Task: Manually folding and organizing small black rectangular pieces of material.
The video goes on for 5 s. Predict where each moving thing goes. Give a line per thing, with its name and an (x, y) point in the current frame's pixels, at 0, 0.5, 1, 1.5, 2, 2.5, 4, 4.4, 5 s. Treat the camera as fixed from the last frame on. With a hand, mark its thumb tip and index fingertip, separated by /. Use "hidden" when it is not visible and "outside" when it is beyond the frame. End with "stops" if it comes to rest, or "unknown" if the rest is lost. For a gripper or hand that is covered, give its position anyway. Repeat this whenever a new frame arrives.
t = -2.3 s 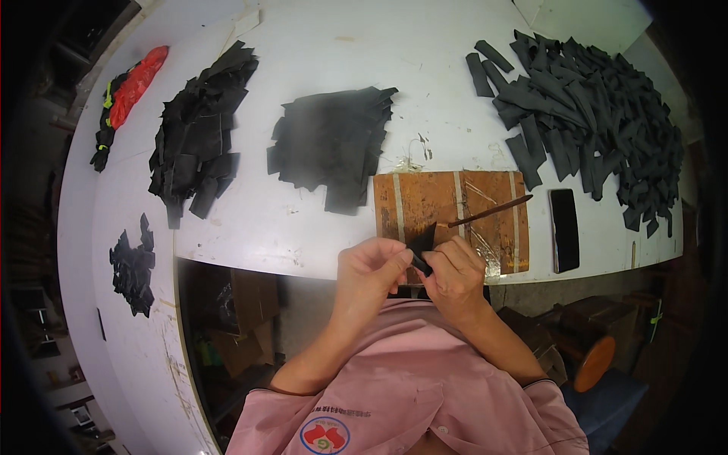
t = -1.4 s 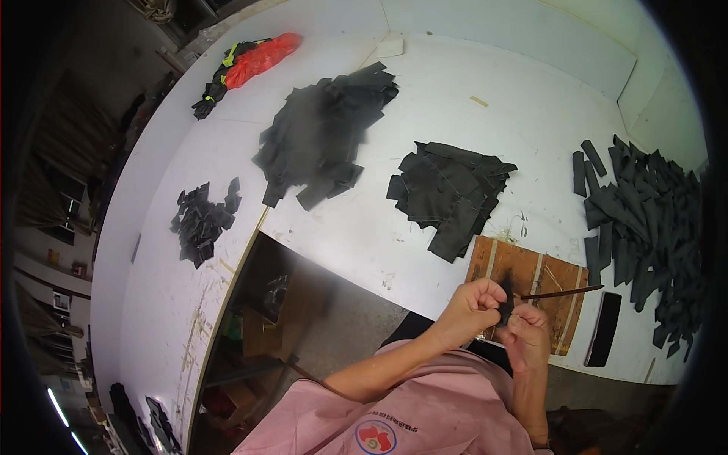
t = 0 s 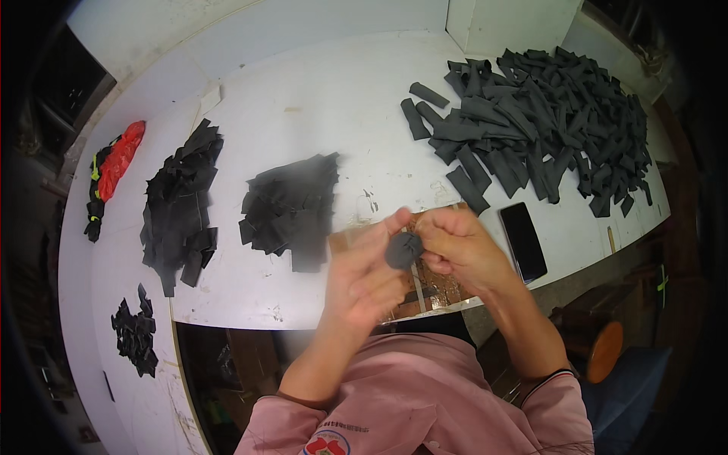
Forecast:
black fabric sleeve: (404, 250) (405, 248) (404, 255) (411, 247) (421, 251) (393, 255) (396, 258) (410, 250) (408, 249)
left hand: (381, 240)/(408, 212) (381, 242)/(391, 229) (394, 256)/(396, 239) (429, 259)/(427, 244) (432, 263)/(434, 250) (364, 244)/(375, 233) (391, 255)/(398, 220) (414, 251)/(413, 237) (405, 243)/(407, 236)
right hand: (420, 224)/(423, 248) (410, 238)/(413, 254) (412, 251)/(419, 245) (418, 264)/(419, 253) (417, 268)/(419, 265) (406, 270)/(423, 264) (409, 271)/(418, 261) stops

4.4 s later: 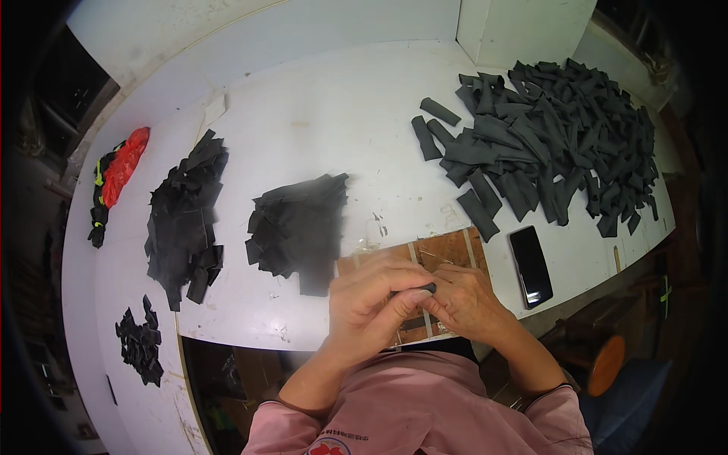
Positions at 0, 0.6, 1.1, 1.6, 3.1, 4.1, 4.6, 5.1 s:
black fabric sleeve: (421, 289) (418, 285) (429, 280) (496, 123) (444, 137) stops
black fabric sleeve: hidden hidden hidden hidden (397, 348) (405, 320) (414, 349) (422, 319)
left hand: (426, 295)/(426, 281) (418, 287)/(419, 279) (434, 274)/(434, 271) (285, 183)/(272, 177) (383, 348)/(382, 348) (395, 328)/(395, 316) (418, 357)/(425, 333) (403, 308)/(401, 299)
right hand: (417, 305)/(425, 294) (413, 301)/(421, 293) (423, 295)/(430, 284) (501, 157)/(494, 173) (403, 335)/(408, 335) (414, 327)/(409, 327) (428, 317)/(427, 323) (440, 305)/(447, 303)

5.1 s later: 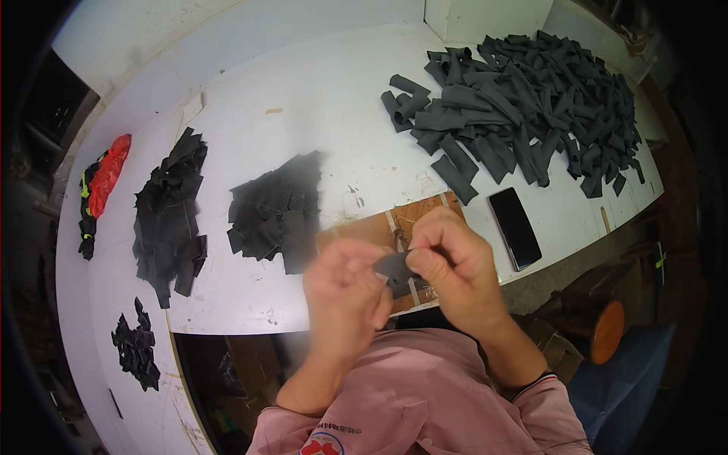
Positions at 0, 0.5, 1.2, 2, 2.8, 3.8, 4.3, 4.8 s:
black fabric sleeve: (395, 270) (389, 244) (389, 253) (398, 257) (390, 261) (453, 205) (482, 177) (482, 177)
black fabric sleeve: hidden hidden hidden hidden hidden (238, 180) (344, 283) (367, 291)
left hand: (373, 258)/(371, 252) (362, 235)/(385, 213) (385, 250)/(382, 228) (417, 252)/(411, 248) (342, 242)/(355, 237) (239, 213)/(236, 219) (329, 295)/(327, 295) (351, 295)/(351, 298)
right hand: (411, 253)/(418, 251) (401, 228)/(404, 246) (397, 238)/(399, 241) (404, 263)/(408, 260) (397, 265)/(412, 259) (356, 294)/(355, 292) (350, 286)/(355, 279) (388, 296)/(384, 289)

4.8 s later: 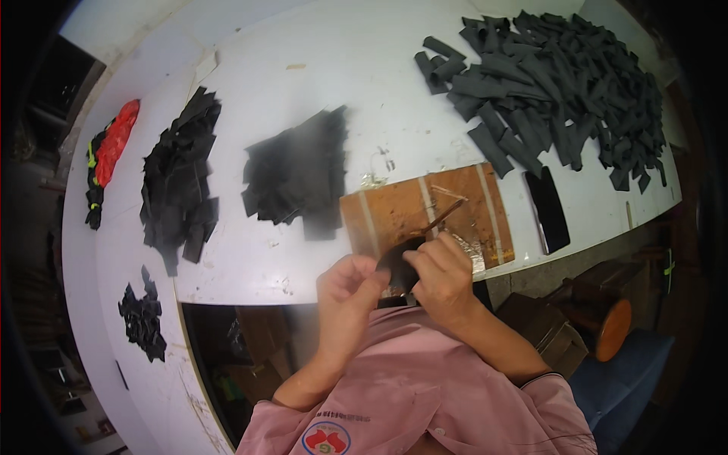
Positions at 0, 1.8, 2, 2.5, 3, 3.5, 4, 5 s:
black fabric sleeve: (399, 265) (443, 242) (434, 252) (430, 282) (404, 200) (443, 204) (431, 202) (426, 221)
left hand: (383, 269)/(382, 272) (417, 263)/(412, 244) (418, 256)/(409, 251) (387, 240)/(443, 203) (382, 199)/(411, 166) (427, 224)/(419, 197) (444, 223)/(435, 208) (388, 216)/(397, 206)
right hand: (419, 271)/(416, 264) (442, 261)/(446, 259) (440, 251)/(444, 254) (454, 226)/(457, 236) (426, 185)/(424, 208) (448, 202)/(455, 201) (438, 231)/(451, 229) (428, 236)/(446, 230)

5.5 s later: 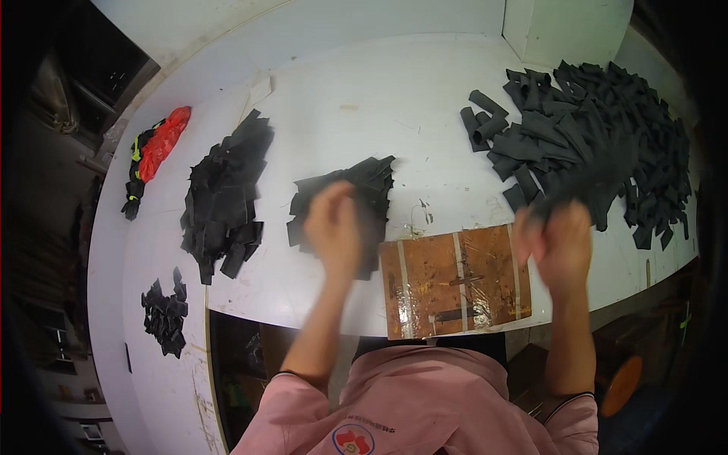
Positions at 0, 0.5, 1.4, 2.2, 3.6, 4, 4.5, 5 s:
black fabric sleeve: (574, 188) (571, 168) (565, 140) stops
black fabric sleeve: hidden (305, 172) (433, 315) (432, 347) (444, 328) (456, 311) (458, 315) (451, 363)
left hand: (347, 201)/(345, 189) (284, 175)/(280, 175) (381, 314)/(400, 276) (428, 323)/(431, 312) (435, 325)/(434, 325) (445, 319)/(442, 317) (442, 308)/(436, 294) (439, 373)/(464, 336)
right hand: (549, 207)/(526, 220) (451, 318)/(449, 325) (442, 313)/(436, 316) (439, 330)/(432, 335) (438, 342)/(456, 338) (466, 318)/(466, 315) (472, 310)/(472, 311) (463, 334)/(459, 333)

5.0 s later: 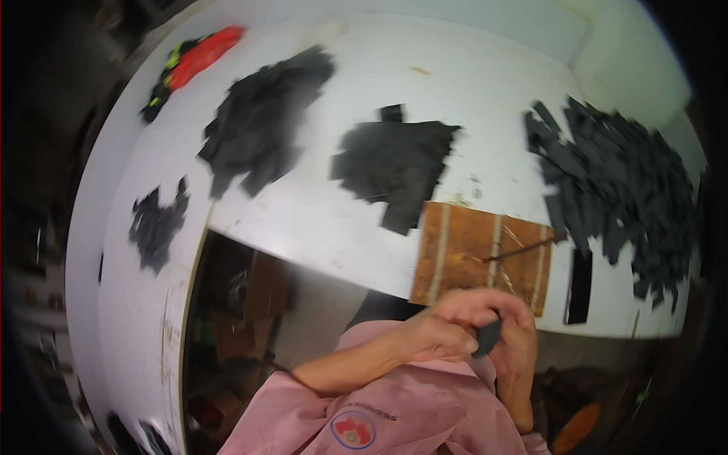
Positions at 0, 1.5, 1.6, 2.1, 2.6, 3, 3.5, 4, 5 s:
black fabric sleeve: (487, 336) (542, 261) (523, 262) (514, 250) (508, 234) (536, 248) (525, 254) (533, 260) (523, 247)
left hand: (478, 341)/(508, 308) (533, 252)/(530, 219) (517, 254)/(515, 226) (505, 242)/(511, 222) (508, 243)/(506, 237) (548, 266)/(547, 253) (533, 261)/(536, 251) (549, 257)/(556, 249) (537, 241)/(541, 226)
right hand: (504, 307)/(497, 308) (535, 232)/(530, 248) (524, 240)/(520, 256) (524, 234)/(516, 250) (511, 262)/(530, 253) (510, 264)/(514, 259) (507, 264)/(514, 261) (512, 261)/(514, 250) (507, 264)/(517, 266)

